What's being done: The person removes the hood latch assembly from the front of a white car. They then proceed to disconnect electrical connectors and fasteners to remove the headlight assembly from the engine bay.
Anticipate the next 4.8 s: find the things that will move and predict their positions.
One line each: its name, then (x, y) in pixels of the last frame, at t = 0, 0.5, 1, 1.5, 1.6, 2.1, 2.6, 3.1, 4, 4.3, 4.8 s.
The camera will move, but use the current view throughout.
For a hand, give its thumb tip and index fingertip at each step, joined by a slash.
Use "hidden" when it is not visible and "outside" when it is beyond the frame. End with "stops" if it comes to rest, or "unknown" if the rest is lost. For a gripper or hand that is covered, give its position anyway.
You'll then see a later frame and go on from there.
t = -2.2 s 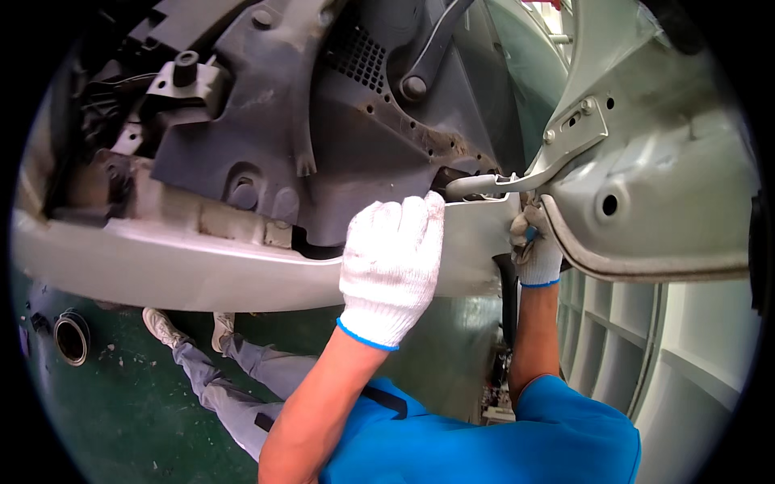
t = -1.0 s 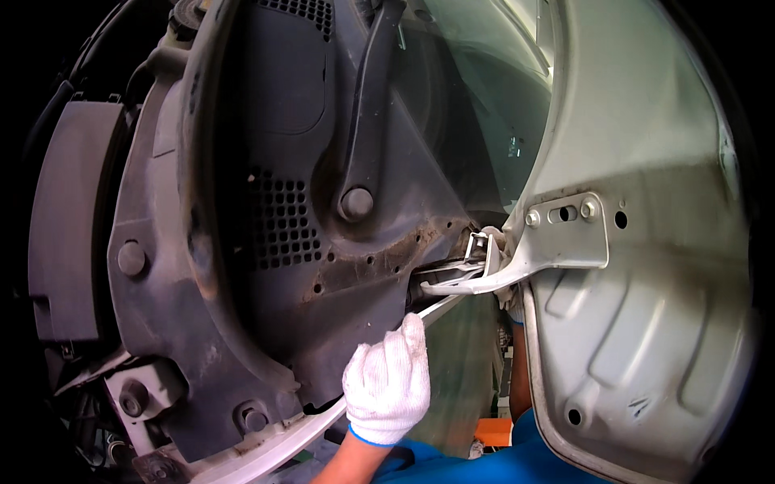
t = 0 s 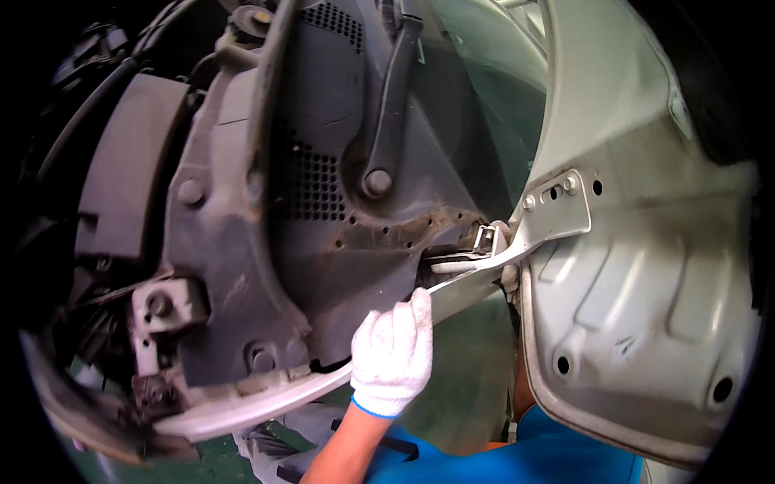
metal forked pry tool: hidden (506, 275) (530, 217) (523, 216) (525, 223) (347, 449) (312, 416) (315, 417) (337, 455) (358, 444) (391, 425)
left hand: (410, 331)/(417, 295) (402, 344)/(417, 315) (304, 368)/(293, 357) (264, 386)/(258, 357) (296, 412)/(292, 392) (333, 439)/(323, 416) (294, 388)/(292, 396) (294, 390)/(293, 397) (335, 436)/(325, 421) (367, 475)/(353, 462) (348, 446)/(333, 426)
right hand: (528, 274)/(520, 269) (512, 239)/(503, 228) (511, 238)/(501, 221) (511, 235)/(498, 221) (521, 233)/(505, 223) (372, 460)/(351, 460) (341, 449)/(315, 403) (340, 451)/(307, 410) (366, 481)/(355, 438) outside/(403, 450) (424, 456)/(396, 415)

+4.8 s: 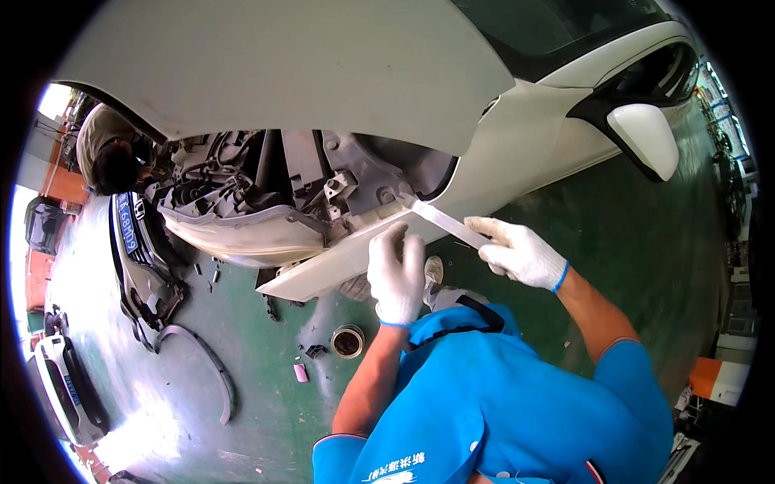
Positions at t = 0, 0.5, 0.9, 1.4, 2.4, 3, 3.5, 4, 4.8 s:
metal forked pry tool: (457, 227) (452, 225) (450, 223) (442, 229) (450, 231) (447, 226) (445, 233) (427, 222) (447, 238)
left hand: (422, 237)/(415, 227) (410, 208)/(422, 214) (407, 210)/(418, 212) (404, 211)/(413, 214) (411, 212)/(420, 218) (407, 211)/(416, 215) (405, 212)/(412, 216) (405, 215)/(414, 222) (402, 232)/(398, 209)
right hand: (484, 252)/(469, 225) (468, 239)/(452, 215) (460, 235)/(445, 210) (444, 234)/(433, 226) (463, 242)/(451, 219) (457, 232)/(445, 217) (454, 246)/(440, 223) (452, 245)/(437, 218) (465, 257)/(449, 234)

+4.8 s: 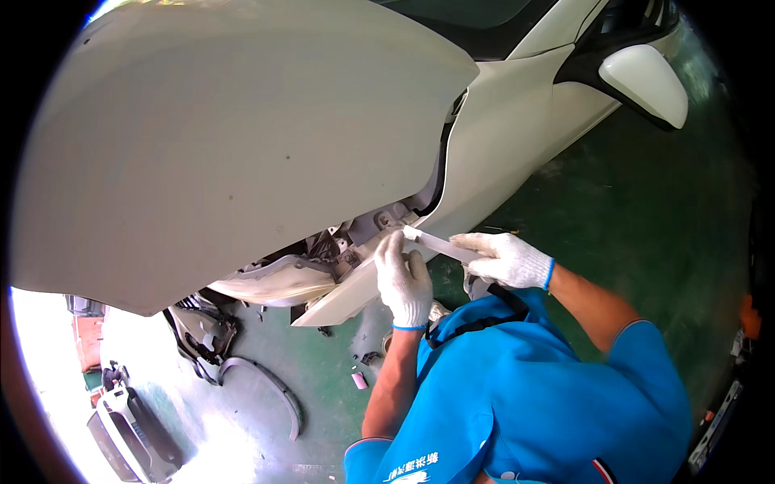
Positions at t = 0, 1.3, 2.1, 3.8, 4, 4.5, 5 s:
metal forked pry tool: (451, 249) (462, 231) (447, 247) (457, 255) (457, 265) (448, 276) (454, 290)
left hand: (405, 253)/(395, 233) (371, 246)/(342, 235) (379, 236)/(370, 222) (394, 281)/(386, 267) (350, 310)/(345, 299) (303, 306)/(310, 296) (342, 314)/(343, 306)
right hand: (471, 266)/(454, 243) (478, 242)/(457, 234) (461, 271)/(453, 256) (463, 267)/(456, 272) (460, 280)/(451, 286) (476, 296)/(466, 298) (474, 307)/(464, 306)

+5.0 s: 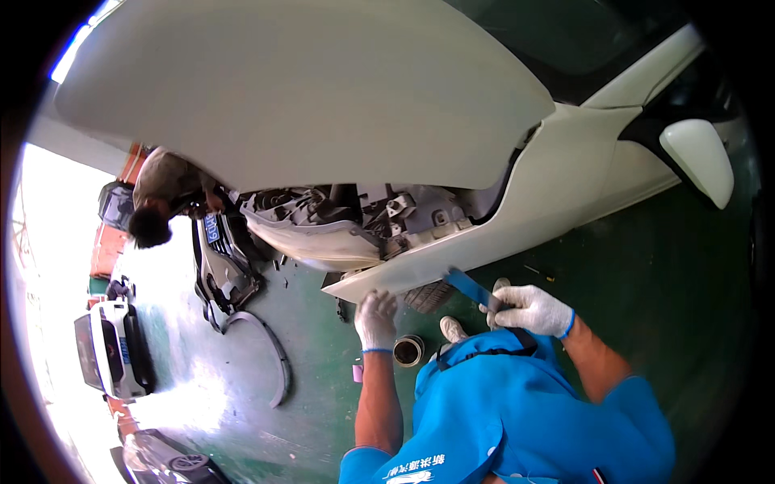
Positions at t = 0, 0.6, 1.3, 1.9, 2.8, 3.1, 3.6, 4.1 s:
metal forked pry tool: (484, 298) (462, 335) (362, 326) (349, 197) (343, 205) (337, 210) (337, 192) (339, 195)
left hand: (371, 296)/(373, 290) (404, 439)/(404, 437) (375, 441)/(375, 437) (274, 316)/(273, 308) (283, 223)/(282, 209) (281, 226)/(282, 211) (275, 226)/(278, 214) (274, 225)/(278, 213)
right hand: (498, 319)/(489, 316) (473, 354)/(467, 349) (357, 339)/(356, 329) (339, 210)/(346, 196) (337, 219)/(337, 213) (335, 217)/(334, 211) (328, 204)/(326, 202) (327, 209)/(334, 200)

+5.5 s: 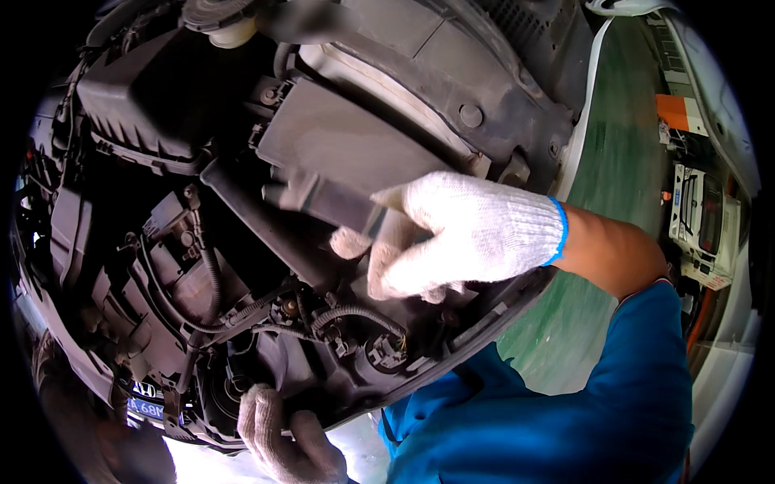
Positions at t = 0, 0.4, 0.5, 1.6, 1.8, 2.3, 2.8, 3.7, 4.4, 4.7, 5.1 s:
metal forked pry tool: (373, 219) (379, 181) (381, 180) (373, 132) (371, 178) (459, 273) (434, 276) (451, 296) (470, 252) (436, 308) (390, 285)
left hand: (291, 419)/(264, 389) (355, 348)/(382, 317) (357, 351)/(379, 325) (406, 392)/(375, 365) (405, 397)/(372, 370) (422, 390)/(370, 357) (432, 387)/(382, 376) (415, 385)/(376, 371) (353, 399)/(312, 369) (365, 393)/(348, 379) (363, 380)/(342, 371)
right hand: (388, 289)/(369, 260) (361, 221)/(351, 217) (364, 221)/(342, 204) (407, 126)/(374, 162) (386, 207)/(358, 188) (455, 304)/(455, 268) (429, 305)/(432, 269) (476, 325)/(436, 312) (454, 293)/(444, 247) (420, 356)/(406, 291) (378, 316)/(425, 306)

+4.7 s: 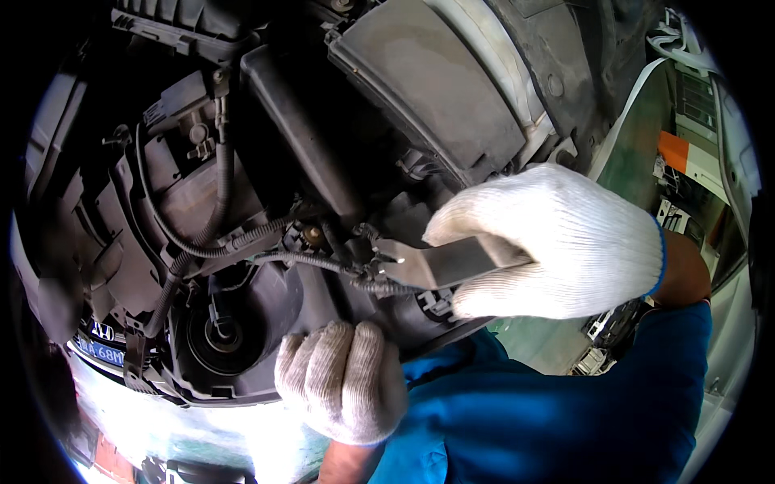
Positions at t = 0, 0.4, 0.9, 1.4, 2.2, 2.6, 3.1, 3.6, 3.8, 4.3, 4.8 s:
metal forked pry tool: (490, 254) (447, 221) (487, 282) (528, 353) (400, 378) (573, 428) (583, 310) (573, 269) (591, 261) (475, 232) (466, 221)
left hand: (381, 347)/(372, 327) (380, 331)/(367, 317) (345, 280)/(346, 226) (364, 267)/(364, 226) (374, 231)/(379, 197) (367, 219)/(370, 187) (369, 228)/(369, 190) (411, 258)/(420, 226) (408, 264)/(425, 229) (415, 266)/(414, 230) (430, 240)/(406, 225)
right hand: (469, 304)/(454, 233) (429, 254)/(474, 251) (619, 380)/(546, 304) (567, 365)/(510, 262) (380, 436)/(350, 441) (672, 428)/(702, 416) (573, 291)/(528, 239) (573, 287)/(534, 242) (563, 287)/(539, 243) (451, 293)/(480, 295) (458, 277)/(478, 289)

